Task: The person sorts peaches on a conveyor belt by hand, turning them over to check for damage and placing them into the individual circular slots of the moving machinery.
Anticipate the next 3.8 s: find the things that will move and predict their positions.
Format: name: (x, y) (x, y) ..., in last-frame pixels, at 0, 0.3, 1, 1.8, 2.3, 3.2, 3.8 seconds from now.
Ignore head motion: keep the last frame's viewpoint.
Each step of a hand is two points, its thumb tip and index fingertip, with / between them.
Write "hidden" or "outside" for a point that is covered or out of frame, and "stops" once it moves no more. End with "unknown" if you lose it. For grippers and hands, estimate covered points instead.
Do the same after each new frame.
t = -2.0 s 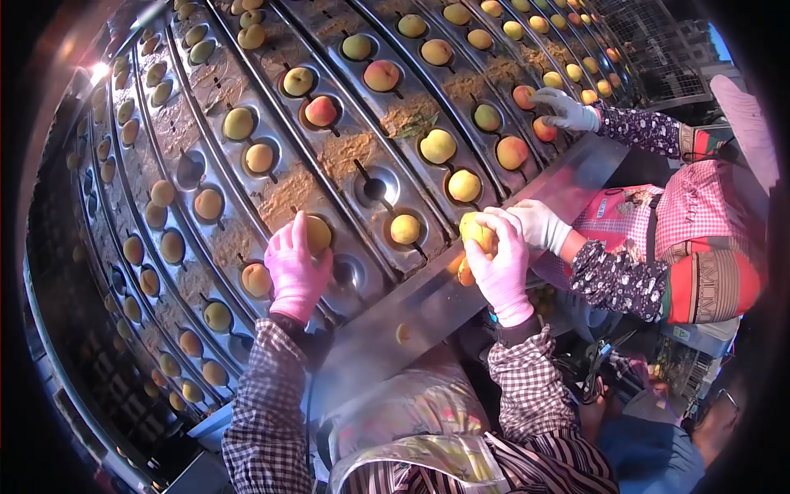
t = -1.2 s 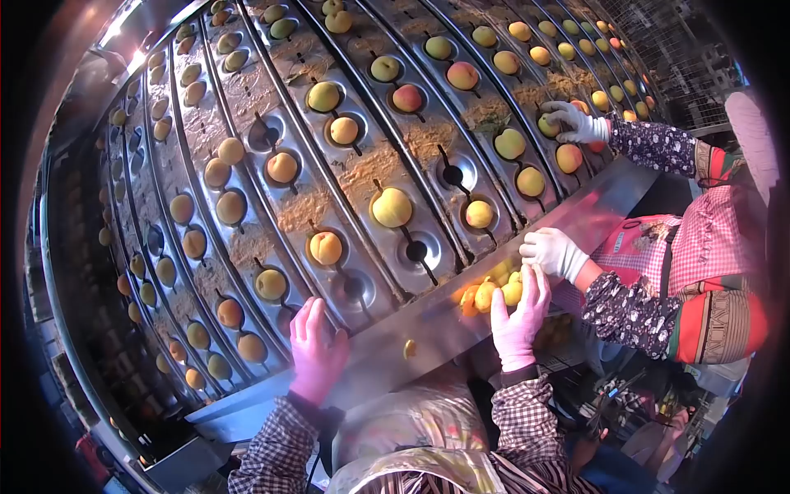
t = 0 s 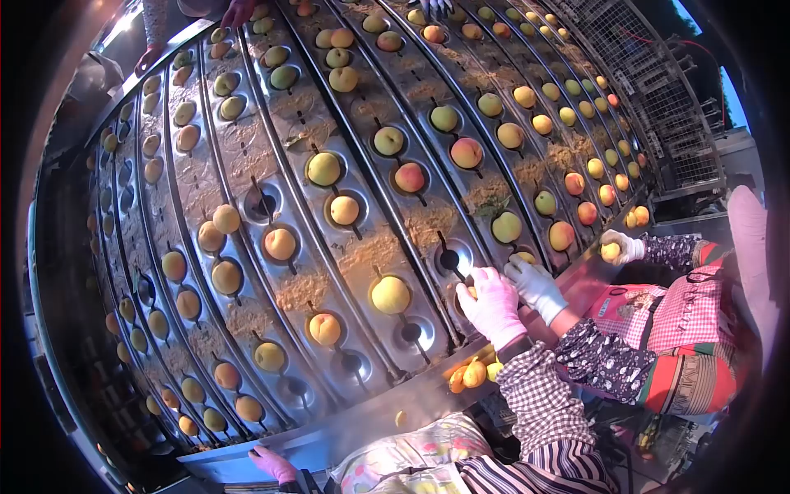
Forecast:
left hand: (252, 442)/(249, 447) (269, 445)/(252, 444) (259, 446)/(249, 449) (247, 453)/(239, 456) (230, 452)/(229, 458) (223, 453)/(223, 469) (223, 451)/(224, 468)
right hand: (461, 288)/(472, 278) (417, 193)/(430, 175) (406, 186)/(416, 163) (377, 147)/(390, 121) (317, 177)/(313, 145) (323, 174)/(315, 146) (343, 216)/(348, 192)

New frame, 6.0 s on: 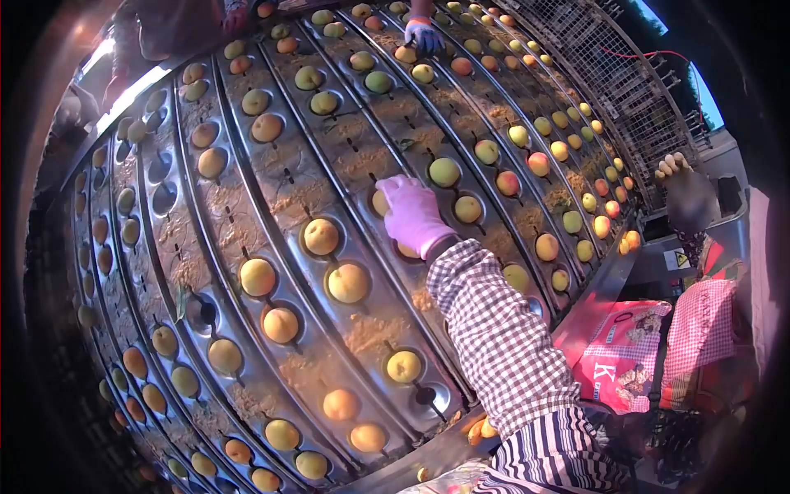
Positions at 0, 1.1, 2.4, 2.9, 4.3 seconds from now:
left hand: (269, 492)/outside outside outside outside outside
right hand: (391, 210)/(382, 189) (337, 276)/(346, 241) (492, 292)/(517, 268) (422, 361)/(433, 329) (367, 452)/(368, 428)

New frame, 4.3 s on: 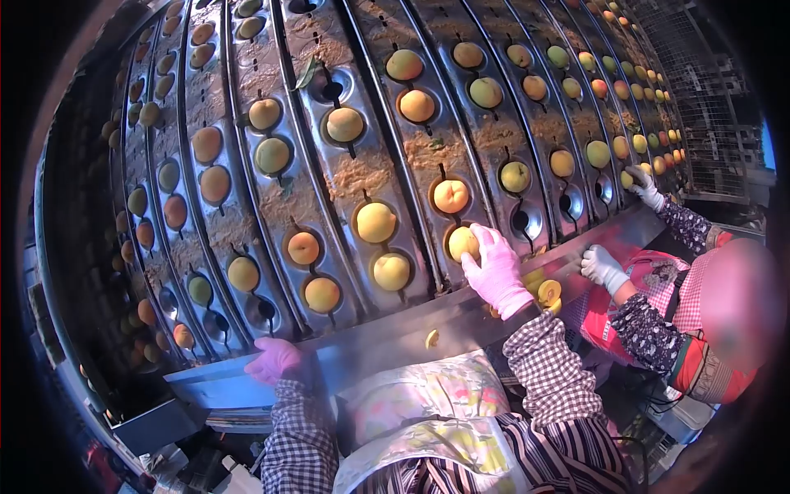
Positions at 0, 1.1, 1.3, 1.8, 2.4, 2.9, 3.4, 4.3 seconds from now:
left hand: (255, 342)/(249, 371) (217, 350)/(212, 376) (218, 350)/(211, 376) (218, 350)/(211, 375) (220, 353)/(214, 377) (218, 356)/(212, 381) (208, 359)/(203, 382) (188, 362)/(186, 383)
right hand: (463, 257)/(474, 227) (379, 284)/(389, 247) (368, 247)/(354, 213) (341, 191)/(354, 150) (360, 80)/(385, 62) (405, 53)/(414, 47) (410, 113)/(420, 88) (266, 171)/(258, 139)

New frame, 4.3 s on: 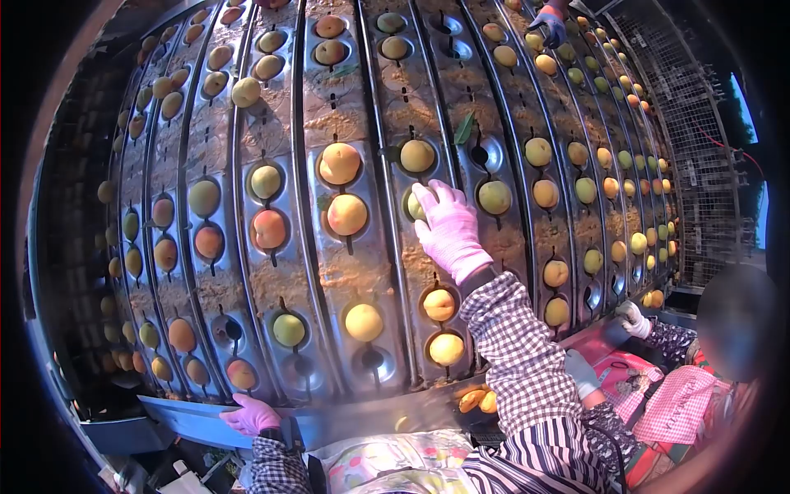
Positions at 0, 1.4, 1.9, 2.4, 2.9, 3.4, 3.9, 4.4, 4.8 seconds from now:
left hand: (232, 395)/(221, 417) (236, 394)/(220, 414) (235, 392)/(219, 413) (211, 392)/(195, 411) (196, 390)/(182, 408) (197, 391)/(181, 408) unknown
right hand: (421, 224)/(421, 187) (325, 165)/(337, 142) (339, 167)/(359, 149) (335, 231)/(347, 195) (256, 247)/(269, 216) (259, 195)/(257, 168) (208, 212)/(190, 186) (196, 215)/(200, 186) (200, 213)/(197, 188)

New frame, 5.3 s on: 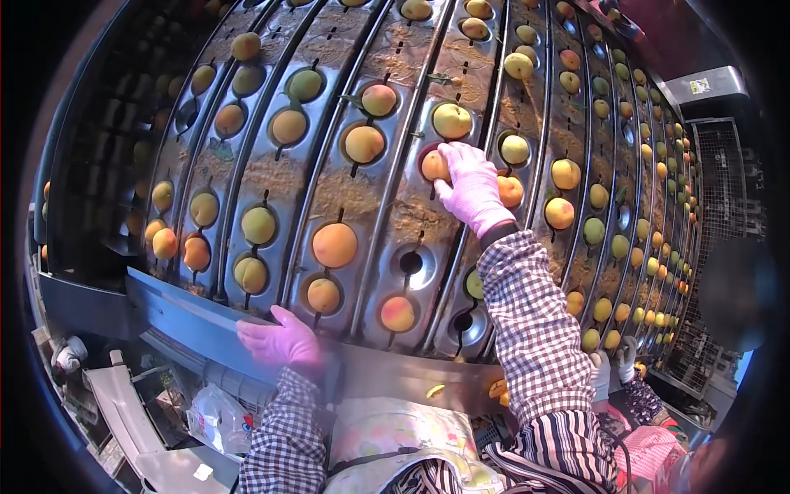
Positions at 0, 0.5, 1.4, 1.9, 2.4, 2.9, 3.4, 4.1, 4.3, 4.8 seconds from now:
left hand: (273, 308)/(236, 323) (231, 292)/(203, 308) unknown
right hand: (440, 181)/(442, 147) (496, 282)/(517, 257) (528, 302)/(551, 288) (529, 304)/(551, 292) (389, 328)/(404, 308) (341, 290)/(338, 252) (322, 264)/(335, 224) (428, 172)/(446, 146) (427, 167)/(450, 147) (433, 121)/(457, 100)

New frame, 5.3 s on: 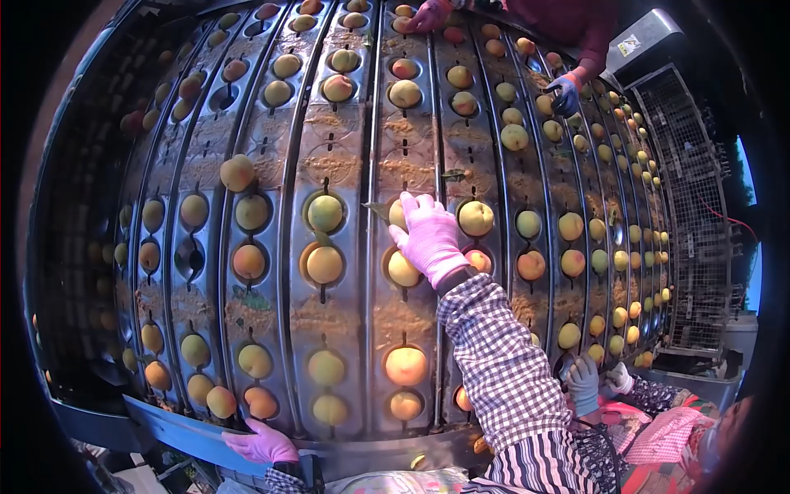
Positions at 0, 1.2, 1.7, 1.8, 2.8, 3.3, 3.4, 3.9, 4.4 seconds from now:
yellow-orange peach: (237, 173) (237, 173) (192, 211) (181, 249) (187, 258) stops
left hand: (244, 419)/(221, 434) (206, 408)/(183, 419) (199, 406)/(174, 416) (199, 407)/(175, 417) (196, 405)/(175, 416) (196, 404)/(175, 416) (196, 402)/(175, 416) (185, 398)/(166, 411) (157, 386)/(142, 400)
right hand: (395, 231)/(405, 197) (308, 251)/(321, 214) (188, 229)/(190, 194) (178, 268)/(182, 239) (329, 221)/(329, 190) (323, 281)/(324, 246) (319, 279)/(331, 246) (313, 386)/(312, 357) (335, 385)/(334, 355)

